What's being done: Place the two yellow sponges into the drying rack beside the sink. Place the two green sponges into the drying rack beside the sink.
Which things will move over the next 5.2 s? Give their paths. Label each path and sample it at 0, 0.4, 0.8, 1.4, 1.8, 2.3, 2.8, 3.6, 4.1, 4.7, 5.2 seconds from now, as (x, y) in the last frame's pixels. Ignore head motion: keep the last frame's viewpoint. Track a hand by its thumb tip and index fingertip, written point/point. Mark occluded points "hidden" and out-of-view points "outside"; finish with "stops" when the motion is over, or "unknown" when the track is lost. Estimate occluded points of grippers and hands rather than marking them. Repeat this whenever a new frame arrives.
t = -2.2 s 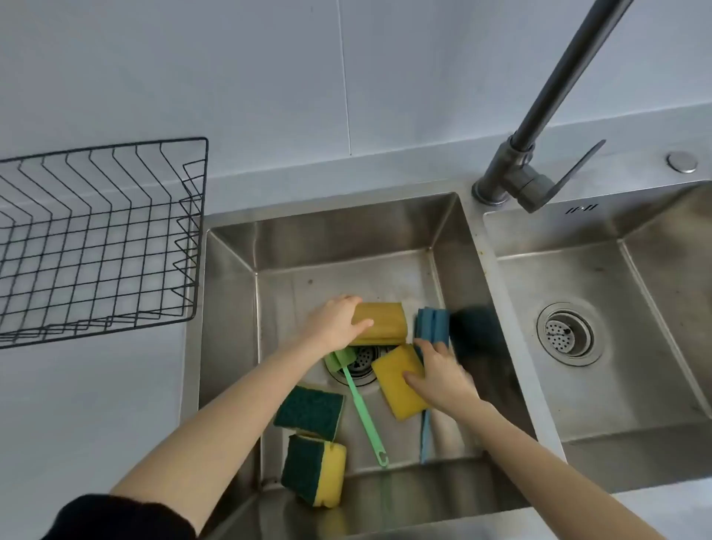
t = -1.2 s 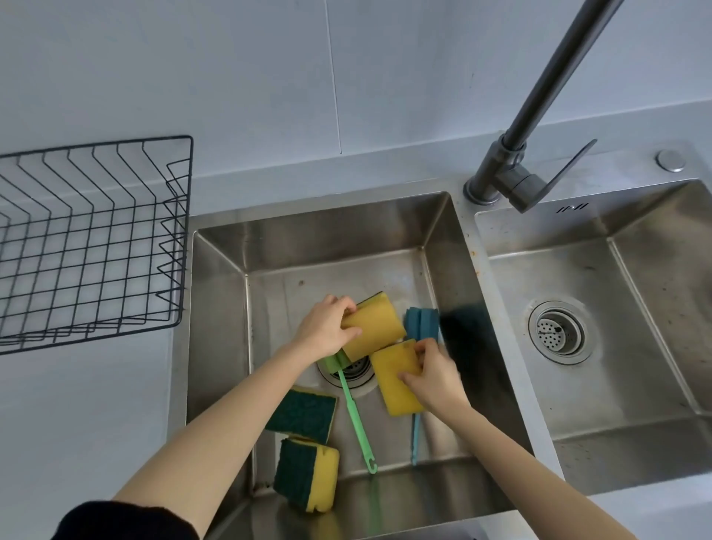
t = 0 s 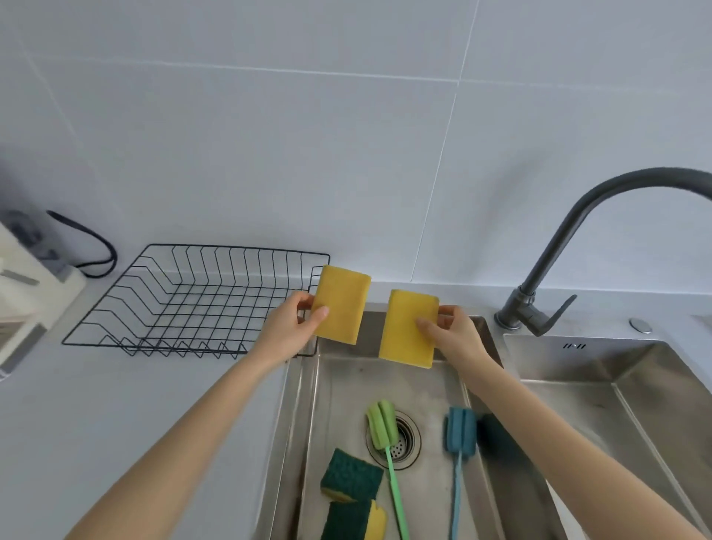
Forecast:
yellow sponge: (340, 304) (255, 281) (231, 283) (232, 282) (238, 287) (257, 290) stops
yellow sponge: (409, 328) (326, 278) (286, 275) (283, 290) (282, 290) (285, 290) stops
left hand: (327, 303)/(318, 295) (240, 281)/(234, 278) (219, 284)/(213, 285) (219, 283)/(214, 283) (225, 285)/(219, 287) (250, 288)/(239, 290) (260, 304)/(256, 278) (302, 301)/(294, 270) (362, 355)/(362, 321) (360, 458)/(360, 419) (351, 486)/(355, 444)
right hand: (416, 316)/(433, 307) (332, 267)/(350, 264) (291, 265)/(311, 262) (300, 276)/(300, 270) (289, 305)/(277, 278) (293, 302)/(277, 277) (291, 304)/(278, 278) (319, 303)/(315, 269) (372, 366)/(371, 325) (374, 467)/(384, 441) (360, 502)/(370, 499)

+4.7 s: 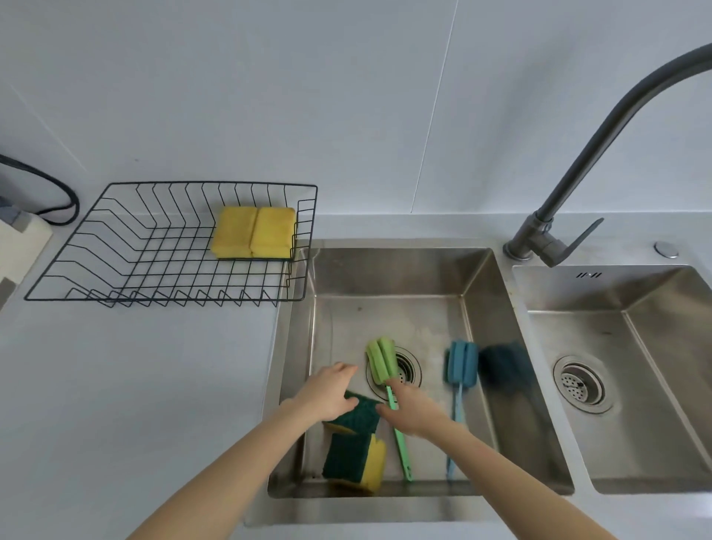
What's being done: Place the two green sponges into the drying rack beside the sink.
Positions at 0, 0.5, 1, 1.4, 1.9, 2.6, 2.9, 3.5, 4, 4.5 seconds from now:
green and brownish-yellow sponge: (358, 414) (360, 421) (354, 415) (353, 390) (365, 354) (356, 317) (331, 318) (292, 302) (232, 281) (154, 233)
green and yellow sponge: (355, 461) (355, 464) (361, 464) (388, 447) (410, 362) (410, 323) (378, 328) (318, 307) (264, 282) (223, 218)
left hand: (359, 398)/(358, 360) (352, 420)/(355, 382) (344, 413)/(340, 388) (346, 391)/(334, 384) (358, 359)/(345, 361) (349, 331)/(334, 313) (333, 331)/(310, 310) (255, 313)/(279, 306) (182, 282)/(197, 277) (103, 228)/(111, 222)
right hand: (373, 406)/(384, 379) (361, 436)/(371, 431) (365, 436)/(378, 437) (393, 428)/(405, 417) (427, 367)/(429, 355) (433, 326)/(415, 319) (392, 330)/(383, 325) (332, 314)/(319, 311) (271, 284)/(271, 283) (219, 218)/(245, 219)

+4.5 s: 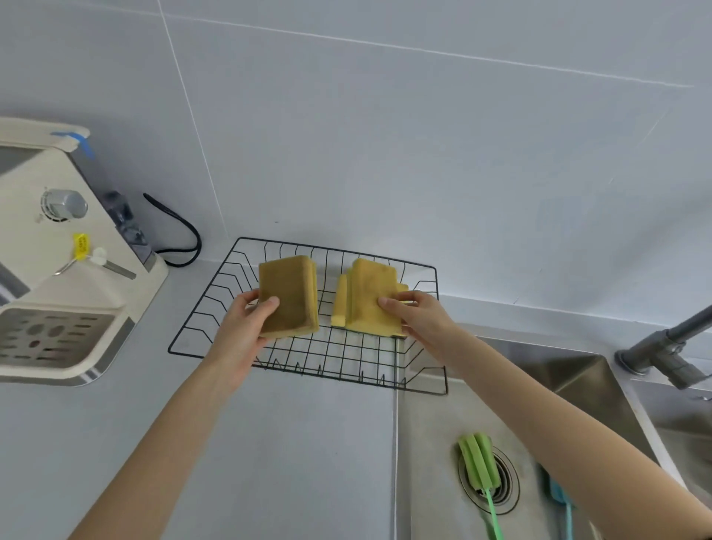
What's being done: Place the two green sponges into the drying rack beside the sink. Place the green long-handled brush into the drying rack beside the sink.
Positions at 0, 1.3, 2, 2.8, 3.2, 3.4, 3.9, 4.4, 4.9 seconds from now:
green and brownish-yellow sponge: (288, 296) (257, 288) (280, 293) stops
green and yellow sponge: (375, 297) (312, 295) stops
left hand: (274, 296)/(271, 287) (246, 283)/(240, 281) (272, 283)/(261, 278) (288, 296)/(265, 274) (312, 301)/(292, 268) (332, 305)/(314, 267) (425, 355)/(409, 306) (533, 436)/(531, 388) (522, 478)/(524, 432)
right hand: (377, 299)/(386, 298) (299, 319)/(297, 276) (308, 318)/(306, 278) (309, 317)/(310, 274) (341, 316)/(344, 271) (368, 321)/(372, 273) (474, 364)/(476, 312) (561, 426)/(557, 370) (554, 483)/(547, 453)

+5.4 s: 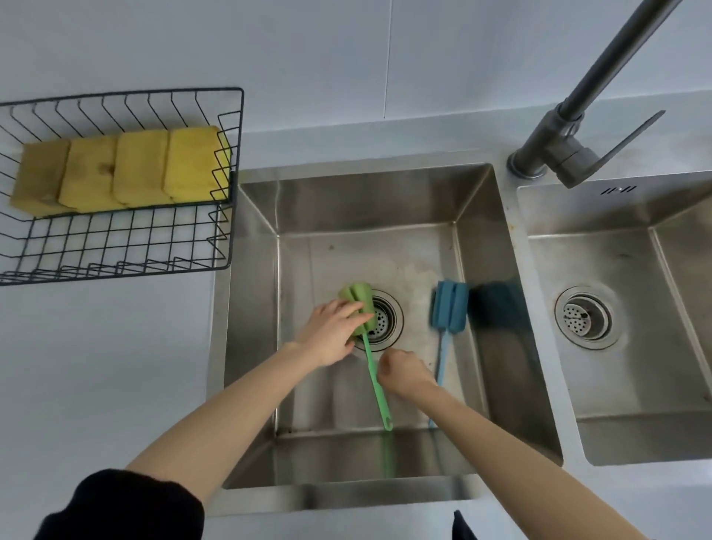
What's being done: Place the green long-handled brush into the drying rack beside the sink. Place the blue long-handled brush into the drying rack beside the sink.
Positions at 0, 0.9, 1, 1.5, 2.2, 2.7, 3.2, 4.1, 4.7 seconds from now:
green long-handled brush: (369, 354) (378, 328) (378, 322) (377, 295) (306, 222) (227, 174) (231, 170) (235, 176) (222, 182)
left hand: (353, 338)/(372, 307) (348, 328)/(365, 288) (348, 323)/(365, 283) (336, 309)/(342, 265) (229, 290)/(220, 225) (141, 224)/(124, 181) (178, 212)/(163, 193) (186, 203)/(173, 166) (304, 219)/(309, 175)
right hand: (383, 370)/(385, 365) (398, 345)/(397, 342) (401, 339)/(397, 336) (421, 313)/(414, 306) (401, 189)/(380, 189) (292, 120)/(275, 120) (274, 116)/(263, 114) (308, 142)/(316, 117) (414, 216)/(419, 191)

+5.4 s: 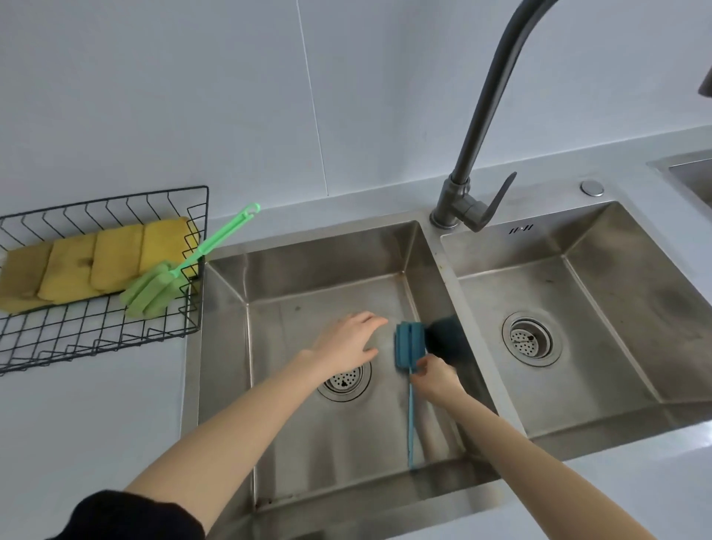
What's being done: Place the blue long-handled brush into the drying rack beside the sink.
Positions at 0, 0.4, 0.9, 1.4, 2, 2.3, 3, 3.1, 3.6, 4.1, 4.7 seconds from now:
blue long-handled brush: (411, 386) (410, 385) (405, 385) (377, 362) (343, 336) (311, 321) (184, 280) (180, 276) (183, 287) (197, 291) (194, 298)
left hand: (377, 345)/(387, 313) (386, 364)/(405, 337) (378, 364)/(401, 340) (341, 350)/(363, 312) (299, 346)/(305, 307) (258, 342)/(255, 296) (126, 320)/(113, 285) (121, 316)/(108, 282) (132, 315)/(124, 287) (150, 319)/(148, 301) (143, 321)/(149, 301)
right hand: (411, 374)/(416, 366) (403, 398)/(412, 395) (403, 391)/(405, 383) (381, 367)/(367, 355) (380, 345)/(371, 342) (385, 317)/(374, 311) (266, 225)/(253, 234) (253, 225)/(241, 235) (240, 239)/(231, 248) (234, 253)/(231, 255) (229, 264)/(232, 259)

